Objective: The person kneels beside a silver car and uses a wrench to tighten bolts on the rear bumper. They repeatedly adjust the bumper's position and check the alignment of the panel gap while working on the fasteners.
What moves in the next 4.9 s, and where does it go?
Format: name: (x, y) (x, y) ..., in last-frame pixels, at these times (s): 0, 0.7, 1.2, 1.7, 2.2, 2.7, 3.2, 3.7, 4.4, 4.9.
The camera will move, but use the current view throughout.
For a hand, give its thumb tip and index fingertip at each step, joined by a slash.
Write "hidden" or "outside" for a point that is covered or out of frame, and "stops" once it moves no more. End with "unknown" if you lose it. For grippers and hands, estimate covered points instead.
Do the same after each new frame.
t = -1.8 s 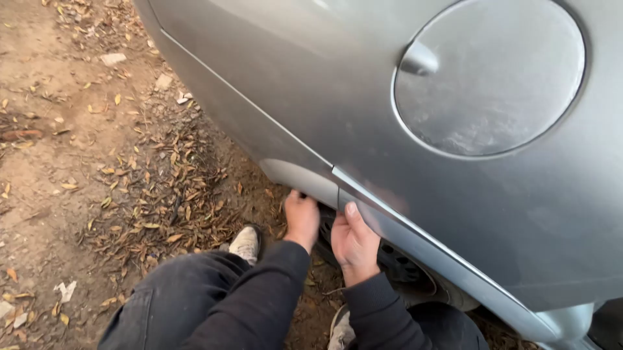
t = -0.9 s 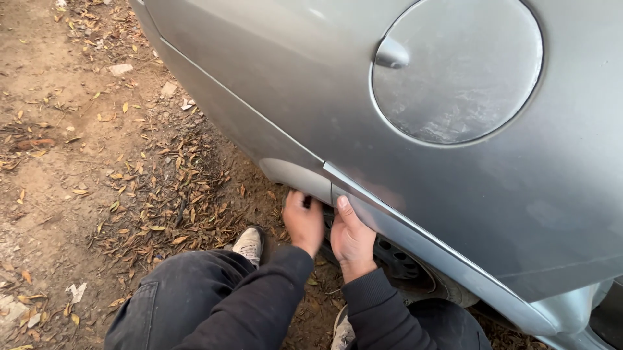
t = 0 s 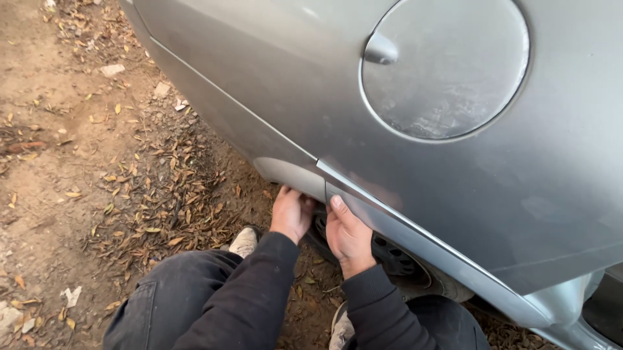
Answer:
left hand: (300, 183)/(299, 176) (303, 182)/(301, 174) (315, 200)/(316, 202) (301, 180)/(297, 174) (301, 182)/(296, 176) (303, 182)/(300, 177) (306, 181)/(303, 174) (304, 195)/(306, 186) (304, 182)/(301, 174) (303, 181)/(298, 175)

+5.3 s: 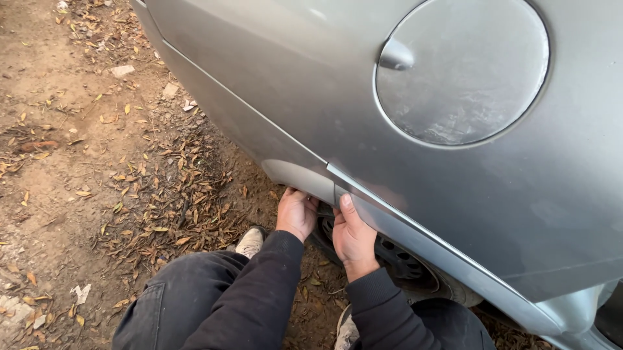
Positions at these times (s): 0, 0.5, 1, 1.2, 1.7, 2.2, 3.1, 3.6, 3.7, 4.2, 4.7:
silver socket wrench: hidden hidden hidden (321, 215) (320, 208) (330, 230) (348, 226) (347, 221) hidden hidden hidden
silver wheel arch trim: (437, 255) (437, 255) (435, 253) (439, 258) (441, 256) (459, 263) (434, 256) stops
left hand: (308, 185)/(304, 176) (311, 183)/(307, 176) (307, 184)/(304, 177) (315, 198)/(317, 198) (317, 207)/(320, 207) (311, 234)/(309, 237) (340, 221)/(345, 198) (345, 209)/(347, 190) (341, 207)/(346, 188) (340, 211)/(343, 206) (340, 212)/(345, 195)
right hand: (346, 198)/(353, 183) (343, 199)/(354, 185) (344, 201)/(353, 180) (346, 201)/(355, 183) (343, 200)/(355, 188) (354, 214)/(352, 215) (343, 232)/(341, 228) (344, 219)/(341, 219) (347, 218)/(344, 221) (341, 224)/(342, 218) (353, 228)/(354, 220)

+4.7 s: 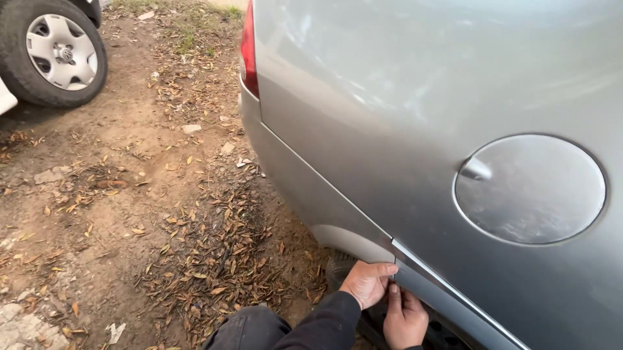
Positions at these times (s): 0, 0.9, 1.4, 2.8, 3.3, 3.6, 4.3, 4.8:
silver wheel arch trim: (462, 316) (462, 316) (462, 316) (462, 316) (462, 316) (462, 316) (482, 325) (468, 326)
left hand: (393, 267)/(395, 253) (391, 267)/(388, 264) (389, 262)/(392, 252) (382, 264)/(381, 258) (384, 261)/(384, 247) (381, 260)/(380, 258) (378, 264)/(384, 259) (369, 264)/(371, 259)
right hand: (394, 287)/(394, 280) (387, 288)/(380, 288) (423, 295)/(419, 292) (380, 278)/(374, 281) (407, 292)/(399, 297) (376, 279)/(372, 281) (393, 272)/(393, 267) (388, 276)/(390, 269)

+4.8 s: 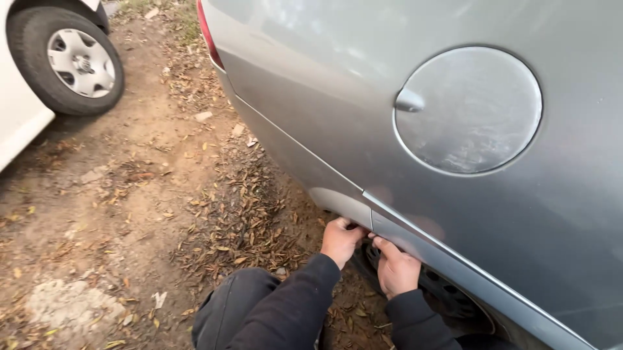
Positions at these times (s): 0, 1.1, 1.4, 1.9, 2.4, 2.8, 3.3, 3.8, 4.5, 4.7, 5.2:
silver socket wrench: hidden hidden hidden hidden hidden hidden (404, 250) (394, 257) (395, 266) (389, 273) (396, 268)
silver wheel arch trim: (467, 282) (469, 286) (471, 286) (472, 283) (475, 285) (479, 286) (482, 273) (465, 279) (459, 272) (462, 278) (457, 269)
left hand: (366, 228)/(369, 223) (364, 221)/(363, 219) (361, 219)/(360, 215) (366, 233)/(370, 222) (371, 234)/(373, 229) (391, 243)/(392, 244) (405, 250)/(402, 250) (375, 206)/(374, 208) (370, 198)/(374, 203) (372, 203)/(375, 208) (369, 197)/(355, 206)
right hand: (381, 238)/(382, 230) (387, 235)/(384, 224) (387, 237)/(381, 225) (388, 236)/(381, 225) (391, 235)/(383, 223) (396, 237)/(395, 234) (405, 257)/(405, 247) (402, 257)/(406, 260) (405, 263)/(406, 269) (404, 257)/(396, 261) (401, 240)/(391, 247)

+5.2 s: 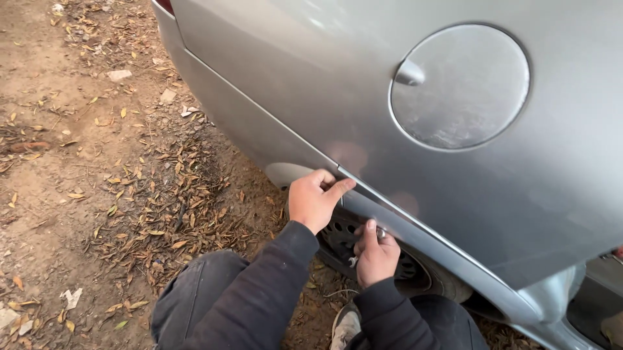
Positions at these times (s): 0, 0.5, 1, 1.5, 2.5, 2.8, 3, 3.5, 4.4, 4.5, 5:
silver socket wrench: (367, 246) (366, 246) (356, 264) (361, 248) (269, 207) (217, 192) (217, 189) (219, 188) (362, 264) (366, 259) hidden
silver wheel arch trim: (432, 244) (430, 243) (438, 244) (430, 246) (428, 241) (385, 206) (423, 233) (428, 245) (428, 245) (428, 245) (424, 242)
left hand: (352, 180)/(334, 190) (352, 182)/(333, 189) (348, 197)/(341, 211) (350, 199)/(344, 213) (243, 202)/(278, 222) (193, 192)/(235, 202) (193, 187)/(234, 199) (196, 183)/(234, 200) (345, 246)/(343, 254) (350, 238)/(342, 240) (367, 226)/(352, 184)
right hand: (372, 220)/(361, 227) (370, 223)/(362, 231) (367, 222)/(358, 226) (374, 221)/(360, 225) (293, 242)/(322, 229) (295, 237)/(325, 218) (280, 255)/(314, 233) (270, 260)/(307, 236) (350, 254)/(344, 255) (359, 254)/(350, 259) (357, 219)/(350, 216)

